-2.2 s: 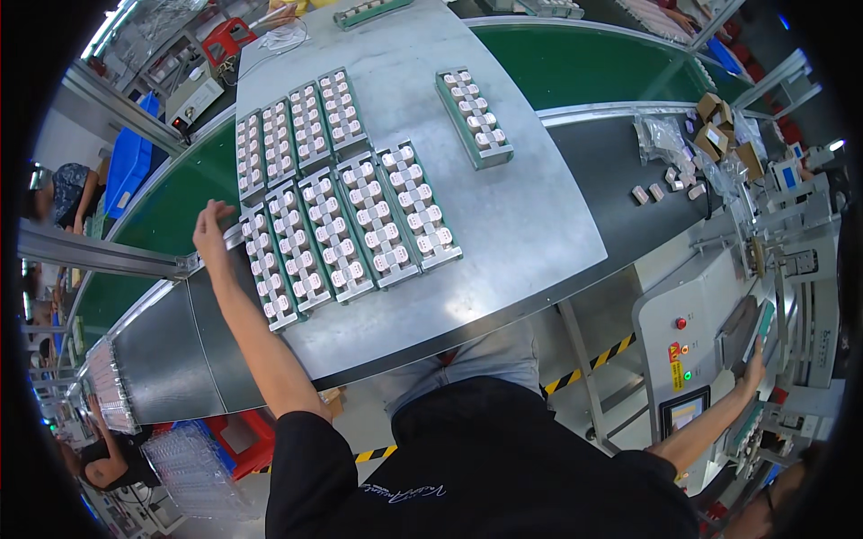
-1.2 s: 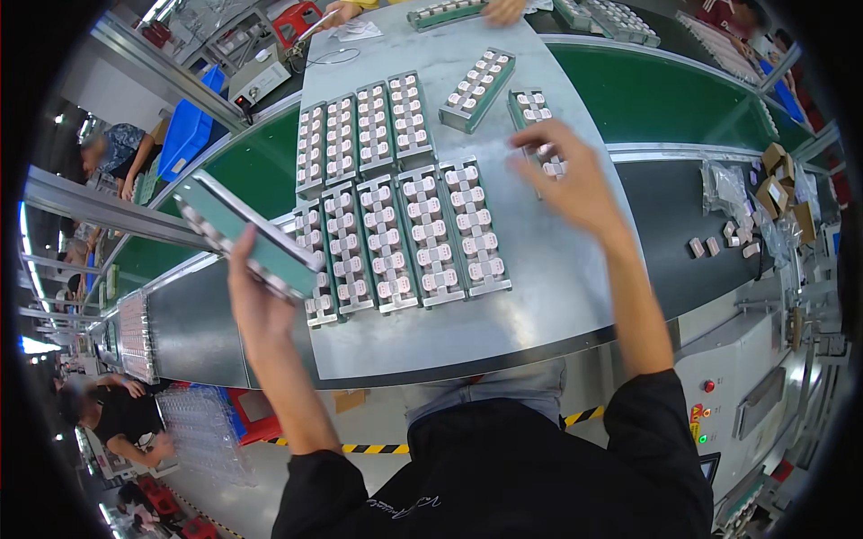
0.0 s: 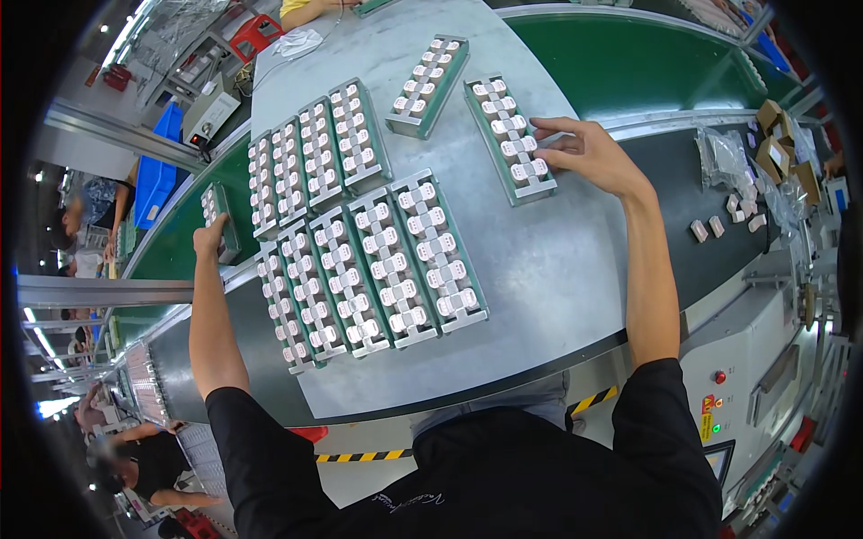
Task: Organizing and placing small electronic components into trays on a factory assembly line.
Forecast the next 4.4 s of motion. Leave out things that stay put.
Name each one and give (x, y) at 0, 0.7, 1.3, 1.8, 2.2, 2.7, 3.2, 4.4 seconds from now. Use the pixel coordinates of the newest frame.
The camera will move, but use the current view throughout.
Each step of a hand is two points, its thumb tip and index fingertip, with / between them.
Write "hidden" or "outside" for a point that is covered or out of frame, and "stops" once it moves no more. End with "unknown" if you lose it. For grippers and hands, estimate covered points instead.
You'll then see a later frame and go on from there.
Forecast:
green metal tray of white components: (218, 220) (187, 258) stops
flat green strip: hidden (521, 115) (386, 202) (412, 209) (413, 208) (441, 210) (430, 223) (423, 227)
small white component: (699, 230) (699, 230) (699, 230) (699, 230) (699, 230) (699, 230) (701, 231) (732, 223)
left hand: (225, 215)/(217, 236) (429, 115)/(430, 104) (383, 171)/(422, 170) (412, 179)/(432, 170) (416, 174)/(431, 169) (428, 167)/(464, 164) (417, 191)/(444, 179) (409, 198)/(437, 184)
right hand: (541, 154)/(532, 127) (535, 131)/(530, 114) (541, 145)/(538, 133) (590, 121)/(582, 116) (690, 164)/(697, 158) (607, 136)/(602, 128) (698, 232)/(710, 219) (726, 217)/(740, 208)

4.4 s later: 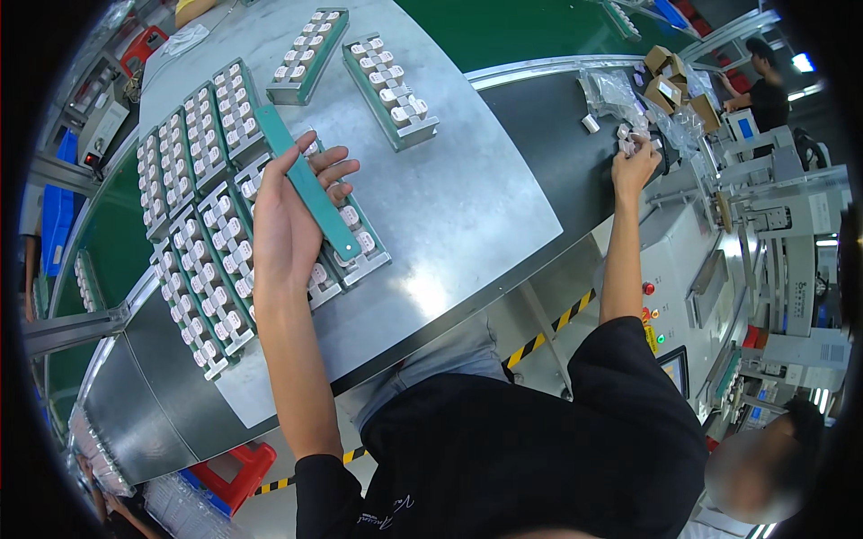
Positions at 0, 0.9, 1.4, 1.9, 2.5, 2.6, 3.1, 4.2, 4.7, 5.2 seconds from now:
flat green strip: (307, 182) (307, 178) (298, 182) (325, 159) (423, 89) (422, 90) (464, 70) (492, 58) (444, 78) (435, 83)
small white component: hidden hidden hidden hidden hidden hidden hidden (440, 90) (429, 118) (425, 128)
left hand: (290, 151)/(317, 138) (291, 149)/(320, 136) (271, 148)/(311, 134) (273, 140)/(336, 125) (293, 153)/(331, 136) (297, 153)/(334, 135) (438, 120)/(424, 107) (440, 102)/(429, 83) (418, 122)/(417, 111) (431, 136)/(420, 115)
right hand: (619, 145)/(632, 135) (409, 60)/(432, 34) (381, 112)/(406, 54) (354, 202)/(350, 154) (434, 99)/(426, 87) (437, 100)/(431, 86) (473, 88)/(458, 80) (457, 101)/(444, 79) (443, 121)/(439, 117) (452, 119)/(441, 126)

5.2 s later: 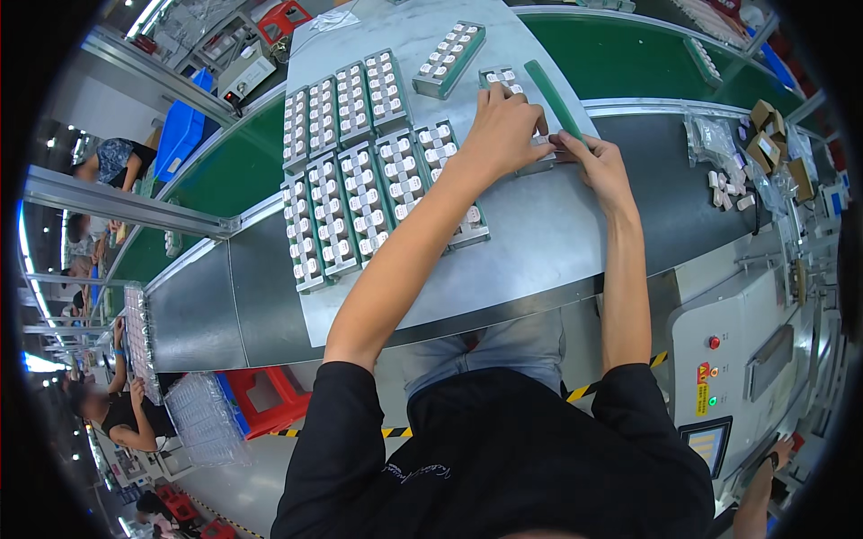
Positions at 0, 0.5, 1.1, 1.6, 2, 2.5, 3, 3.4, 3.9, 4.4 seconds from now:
flat green strip: (554, 104) (533, 103) (532, 110) hidden hidden hidden hidden hidden hidden hidden
green metal tray of white components: (457, 191) (457, 191) (457, 191) (457, 191) (457, 191) (457, 191) (451, 176) (454, 179) (455, 176) (502, 255)
left hand: (546, 148)/(540, 129) (538, 150)/(527, 130) (536, 148)/(530, 129) (479, 140)/(466, 116) (323, 164)/(315, 154) (256, 197)/(262, 190) (258, 199)/(262, 191) (446, 258)/(440, 235) (442, 247)/(443, 229) (442, 253)/(436, 228)
right hand: (565, 136)/(556, 142) (549, 119)/(545, 111) (550, 128)/(536, 113) (556, 129)/(544, 120) (559, 128)/(568, 112) (470, 251)/(480, 170) (475, 248)/(490, 177) (477, 248)/(502, 177) (480, 239)/(509, 176) (514, 305)/(557, 266)

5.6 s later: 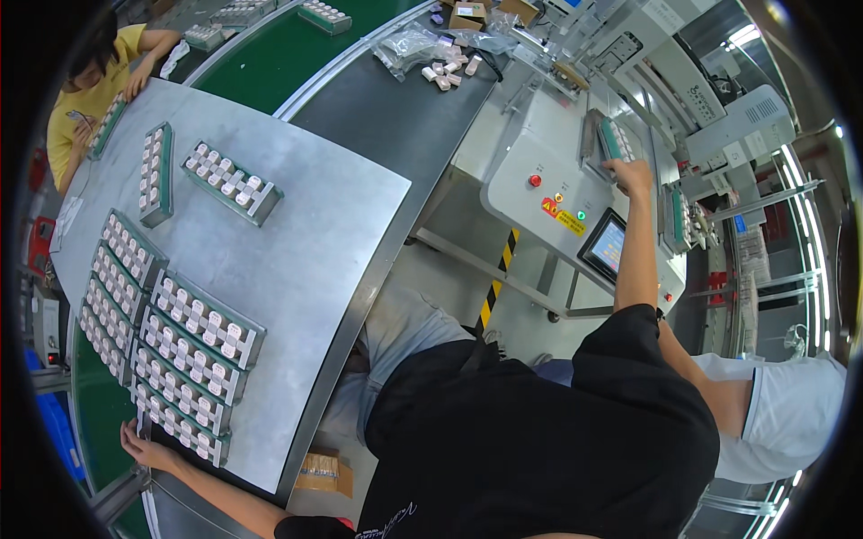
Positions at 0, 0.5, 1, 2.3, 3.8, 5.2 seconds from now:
green metal tray of white components: (614, 143) (605, 140) (607, 141) (573, 103) stops
green metal tray of white components: (324, 16) (324, 16) (324, 16) (324, 16) (138, 128) (139, 125)
left hand: (126, 430)/(123, 422) (128, 429)/(124, 422) (127, 430)/(123, 424) (133, 431)/(133, 426) (141, 425)/(145, 421) (132, 430)/(128, 422)
right hand: (609, 163)/(620, 175) (596, 172)/(626, 155) (599, 171)/(629, 156) (335, 86)/(348, 70) (161, 125)/(144, 101) (425, 76)/(427, 70)

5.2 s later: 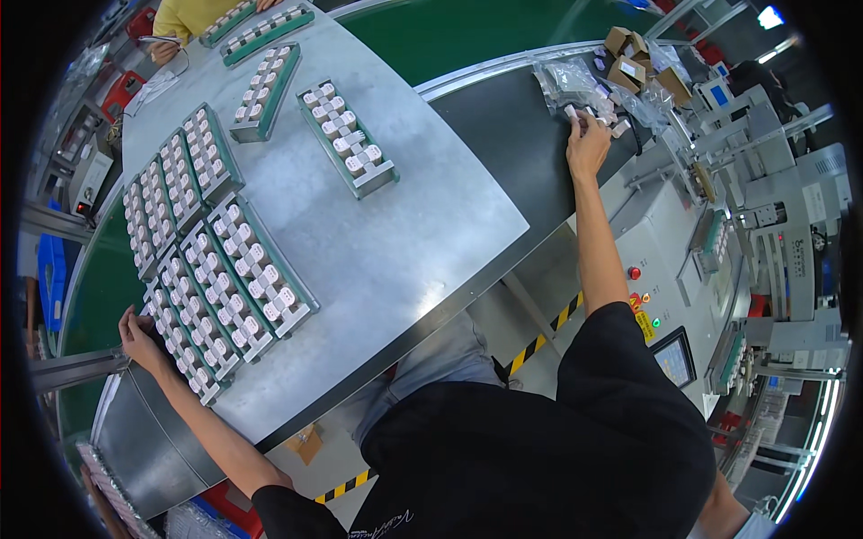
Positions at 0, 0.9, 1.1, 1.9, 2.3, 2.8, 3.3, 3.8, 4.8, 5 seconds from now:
right hand: (575, 119)/(579, 114) (572, 126)/(579, 113) (579, 124)/(587, 113) (584, 115)/(586, 116) (564, 120)/(578, 115) (545, 113)/(564, 105) (599, 132)/(607, 131) (597, 134)/(605, 131) (610, 124)/(606, 133) (612, 117)/(594, 116)

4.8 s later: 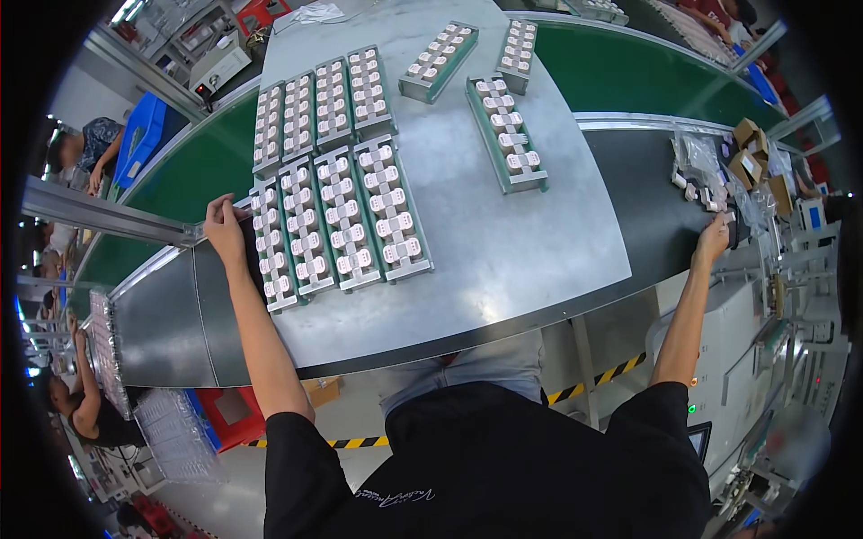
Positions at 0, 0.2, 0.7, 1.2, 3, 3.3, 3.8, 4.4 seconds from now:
flat green strip: hidden hidden hidden hidden (536, 119) (536, 119) (553, 133) (539, 128)
small white component: (725, 217) (714, 209) (700, 195) (695, 191) (527, 131) hidden hidden hidden
left hand: (227, 201)/(230, 196) (229, 198)/(232, 193) (223, 198)/(226, 192) (222, 199)/(226, 193) (230, 197)/(234, 192) (231, 196)/(236, 191) (230, 195)/(236, 190) (196, 201)/(200, 191)
right hand: (719, 209)/(713, 217) (723, 204)/(708, 197) (699, 194)/(704, 185) (695, 188)/(697, 182) (522, 128)/(532, 128) (536, 131)/(534, 130) (568, 149)/(584, 144) (557, 152)/(562, 141)

